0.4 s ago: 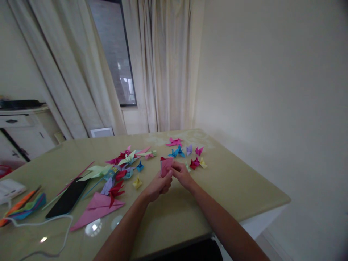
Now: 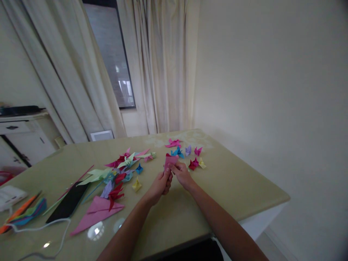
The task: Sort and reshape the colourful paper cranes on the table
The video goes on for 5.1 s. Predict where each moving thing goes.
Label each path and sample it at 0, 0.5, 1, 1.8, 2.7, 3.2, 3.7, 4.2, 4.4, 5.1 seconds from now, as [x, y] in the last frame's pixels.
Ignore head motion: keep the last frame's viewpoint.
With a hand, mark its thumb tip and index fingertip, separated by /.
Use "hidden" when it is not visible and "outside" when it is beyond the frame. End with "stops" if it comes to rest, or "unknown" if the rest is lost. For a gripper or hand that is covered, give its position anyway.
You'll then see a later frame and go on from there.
bundle of folded pink papers: [170, 162] [188, 154] [206, 193] [213, 196] [213, 196] [213, 196] [213, 196] [213, 196] [213, 196] hidden
folded pink paper: [101, 204] [101, 204] [107, 205] [149, 174] [227, 181] [218, 183] [223, 194] [209, 189] [209, 188] hidden
folded pink paper: [95, 219] [95, 219] [95, 219] [95, 219] [128, 222] [138, 216] [144, 211] [146, 208] [168, 202] [205, 193]
large red paper crane: [115, 194] [115, 194] [115, 194] [152, 177] [149, 180] [149, 180] [149, 180] [149, 180] [149, 180] [152, 182]
left hand: [171, 167]/[170, 179] [116, 209]/[122, 203] [132, 207]/[132, 211] [153, 164]/[151, 164] [125, 224]/[122, 220] [136, 217]/[134, 210] [142, 210]/[139, 204] [144, 209]/[143, 204] [164, 203]/[165, 198] [145, 184]/[150, 179]
right hand: [169, 162]/[170, 169] [188, 148]/[188, 160] [204, 187]/[205, 189] [174, 188]/[176, 177] [231, 183]/[235, 186] [221, 195]/[218, 185] [227, 191]/[224, 194] [208, 203]/[199, 191] [202, 204]/[197, 189] [212, 202]/[202, 192]

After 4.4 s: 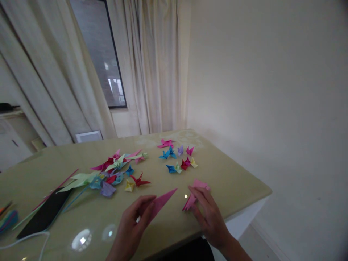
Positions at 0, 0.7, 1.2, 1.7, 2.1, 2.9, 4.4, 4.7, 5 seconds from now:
folded pink paper: [159, 204] [196, 192] [193, 189] stops
large red paper crane: [139, 181] [142, 183] [167, 185] [172, 152] [172, 156] stops
yellow paper crane: [129, 186] [129, 186] [129, 186] [137, 185] [144, 184] [199, 162] stops
small blue paper crane: [129, 171] [129, 171] [129, 171] [129, 171] [129, 171] [139, 174] [178, 162] stops
small red paper crane: [110, 180] [110, 180] [110, 180] [110, 180] [110, 180] [110, 180] [122, 177] [143, 182] [147, 185]
left hand: [155, 205]/[156, 200] [135, 186]/[141, 181] [166, 188]/[168, 187] [142, 181]/[140, 170] [152, 186]/[151, 173] [135, 177]/[137, 177] [123, 177]/[126, 175] [147, 181]/[147, 175] [150, 187]/[149, 179]
right hand: [193, 203]/[188, 188] [202, 201]/[193, 191] [169, 189]/[165, 185] [172, 152]/[170, 153] [155, 179]/[153, 175] [195, 157]/[195, 158] [155, 182]/[151, 182] [151, 186]/[147, 175] [150, 188]/[145, 184]

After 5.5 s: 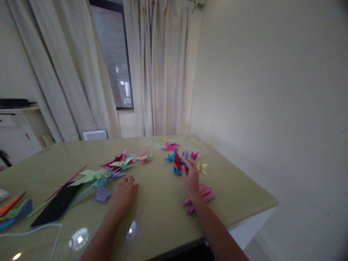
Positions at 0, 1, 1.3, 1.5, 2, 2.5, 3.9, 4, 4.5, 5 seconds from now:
teal paper crane: [142, 179] [178, 169] [183, 166] hidden hidden hidden hidden hidden hidden hidden
small lavender paper crane: [116, 175] [116, 175] [116, 175] [116, 175] [139, 174] [157, 182] [166, 159] stops
light blue paper crane: [103, 182] [103, 182] [103, 182] [103, 182] [103, 182] [103, 182] [159, 172] [163, 169] [171, 155] [171, 155]
folded light blue paper: [85, 192] [85, 192] [85, 192] [85, 192] [85, 192] [85, 192] [148, 179] [149, 179] [148, 182] [153, 175]
left hand: [136, 184]/[134, 182] [136, 172]/[131, 163] [117, 176]/[118, 175] [124, 173]/[125, 170] [137, 175]/[140, 172] [155, 181]/[156, 180] [143, 182]/[144, 170] [141, 182]/[143, 175] [141, 184]/[139, 183] [147, 180]/[147, 177]
right hand: [184, 165]/[180, 160] [175, 169]/[174, 168] [182, 166]/[181, 160] [174, 171]/[173, 167] [167, 177]/[164, 174] [161, 182]/[160, 181] [159, 170]/[158, 171] [164, 165]/[163, 167] [168, 166]/[165, 161] [160, 172]/[157, 173]

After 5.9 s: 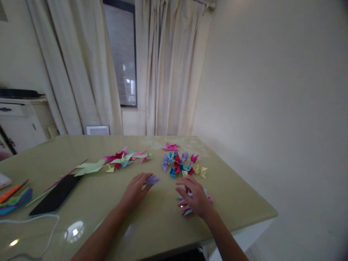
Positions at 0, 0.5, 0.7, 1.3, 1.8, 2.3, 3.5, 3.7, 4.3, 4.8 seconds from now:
folded light blue paper: [186, 197] [198, 195] stops
large lavender paper crane: [152, 180] [149, 174] [151, 176] [153, 177] [154, 175] [153, 175] [153, 174] [153, 174] [154, 176] [153, 177]
left hand: [152, 182]/[152, 176] [150, 176]/[151, 182] [150, 176]/[151, 186] [154, 181]/[156, 177] [151, 177]/[153, 178] [152, 178]/[153, 178] [151, 178]/[150, 178] [151, 178]/[149, 178] [152, 179]/[151, 179] [153, 180]/[151, 181]
right hand: [178, 187]/[176, 185] [155, 175]/[155, 167] [155, 177]/[154, 173] [155, 177]/[154, 174] [156, 177]/[155, 177] [154, 177]/[154, 177] [153, 177]/[153, 177] [153, 179]/[152, 177] [155, 179]/[154, 179] [152, 178]/[153, 181]

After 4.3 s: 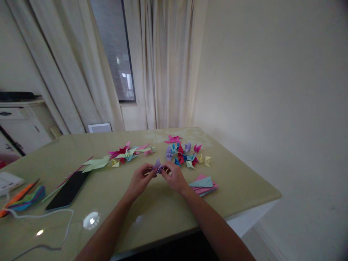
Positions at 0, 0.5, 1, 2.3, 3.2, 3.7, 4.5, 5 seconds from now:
left hand: [157, 171]/[156, 171] [158, 171]/[157, 173] [158, 172]/[158, 174] [158, 172]/[158, 169] [156, 171]/[157, 168] [157, 170]/[157, 170] [157, 171]/[157, 170] [155, 168]/[154, 163]

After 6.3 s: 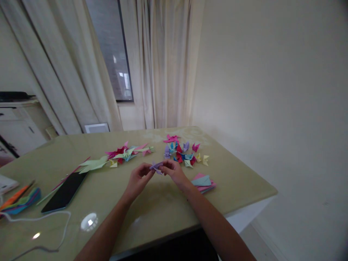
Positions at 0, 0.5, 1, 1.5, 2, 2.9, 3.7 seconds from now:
large lavender paper crane: [157, 167] [157, 166] [160, 163] [161, 151] stops
small pink paper crane: [146, 153] [146, 153] [146, 153] [146, 153] [146, 153] [157, 162] [184, 155]
left hand: [156, 170]/[155, 170] [155, 169]/[154, 170] [155, 169]/[153, 165] [133, 163]/[134, 156] [144, 160]/[148, 156] [152, 168]/[156, 166] [151, 155]/[154, 146]
right hand: [159, 168]/[160, 167] [159, 167]/[160, 166] [162, 164]/[162, 164] [166, 152]/[164, 151] [162, 155]/[161, 149] [158, 165]/[153, 158] [182, 157]/[180, 155]

